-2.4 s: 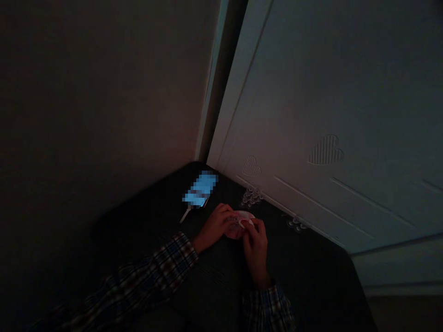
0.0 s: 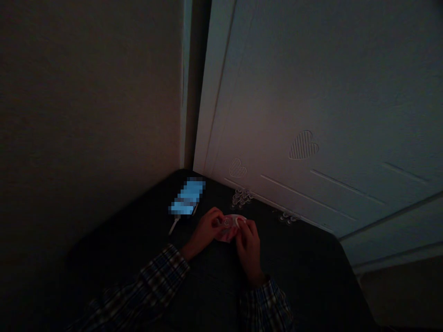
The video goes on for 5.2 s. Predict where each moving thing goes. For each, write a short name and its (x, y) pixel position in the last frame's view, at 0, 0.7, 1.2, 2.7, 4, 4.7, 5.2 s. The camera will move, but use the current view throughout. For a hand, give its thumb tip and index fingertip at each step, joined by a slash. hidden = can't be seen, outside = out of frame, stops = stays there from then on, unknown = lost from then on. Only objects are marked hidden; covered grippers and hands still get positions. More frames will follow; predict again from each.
left hand: (228, 225)/(225, 225) (225, 226)/(228, 222) (227, 227)/(226, 226) (226, 227)/(225, 227) (221, 218)/(218, 217) (227, 230)/(229, 225) (226, 234)/(228, 230)
right hand: (240, 233)/(235, 220) (238, 235)/(229, 225) (240, 236)/(232, 226) (240, 234)/(233, 221) (239, 229)/(233, 223) (240, 227)/(233, 228) (234, 229)/(231, 229)

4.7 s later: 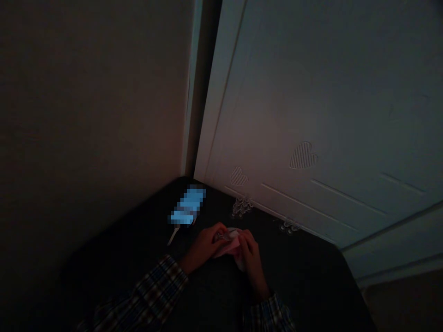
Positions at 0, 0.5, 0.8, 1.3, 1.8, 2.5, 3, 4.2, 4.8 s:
left hand: (228, 240)/(229, 235) (227, 244)/(228, 241) (228, 241)/(228, 237) (230, 241)/(226, 241) (229, 236)/(231, 222) (231, 245)/(229, 245) (232, 247)/(235, 235) (231, 247)/(234, 235) (232, 245)/(234, 230)
right hand: (241, 237)/(233, 238) (235, 239)/(231, 239) (234, 241)/(230, 236) (233, 242)/(231, 236) (244, 235)/(241, 235) (237, 241)/(241, 230) (243, 246)/(241, 241) stops

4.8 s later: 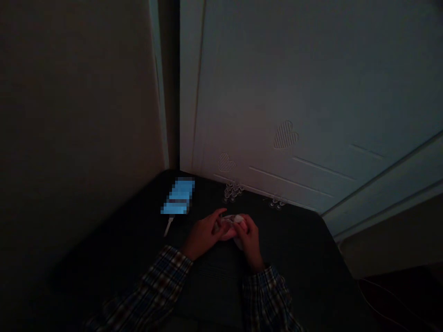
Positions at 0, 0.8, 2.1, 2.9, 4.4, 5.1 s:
left hand: (226, 226)/(227, 213) (224, 224)/(223, 223) (224, 221)/(221, 223) (225, 224)/(221, 226) (225, 224)/(227, 218) (227, 227)/(228, 214)
right hand: (236, 224)/(235, 220) (234, 225)/(231, 219) (238, 225)/(237, 215) (237, 224)/(233, 223) (243, 221)/(240, 223) (244, 220)/(241, 222)

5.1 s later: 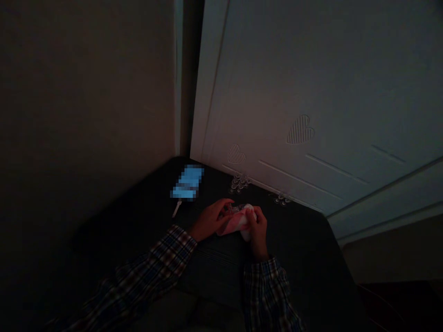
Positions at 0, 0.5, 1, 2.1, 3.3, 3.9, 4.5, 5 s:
left hand: (232, 215)/(234, 204) (232, 212)/(231, 214) (231, 215)/(233, 207) (231, 214)/(232, 202) (231, 211)/(232, 206) (231, 214)/(233, 206) (230, 211)/(233, 198) (225, 205)/(226, 196)
right hand: (250, 211)/(246, 213) (248, 212)/(245, 214) (249, 211)/(246, 213) (249, 212)/(246, 211) (248, 212)/(246, 210) (249, 212)/(246, 211) (245, 213)/(242, 210) (240, 215)/(236, 215)

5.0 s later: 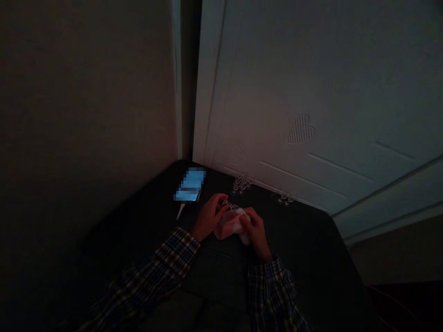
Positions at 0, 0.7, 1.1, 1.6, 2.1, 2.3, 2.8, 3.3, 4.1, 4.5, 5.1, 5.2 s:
left hand: (228, 206)/(229, 197) (225, 202)/(225, 195) (228, 205)/(230, 205) (225, 201)/(227, 201) (232, 211)/(233, 210) (231, 208)/(232, 207) (233, 213)/(234, 211) (233, 212)/(234, 213) (233, 216)/(234, 215) (231, 215)/(235, 215) (232, 209)/(233, 209) (233, 209)/(233, 208)
right hand: (243, 216)/(239, 216) (235, 222)/(231, 219) (235, 222)/(230, 221) (242, 218)/(237, 217) (238, 221)/(233, 217) (237, 221)/(233, 218) (244, 216)/(240, 212) (242, 217)/(238, 210) (243, 217)/(238, 214) (243, 218)/(236, 215) (238, 219)/(236, 210) (236, 219)/(235, 210)

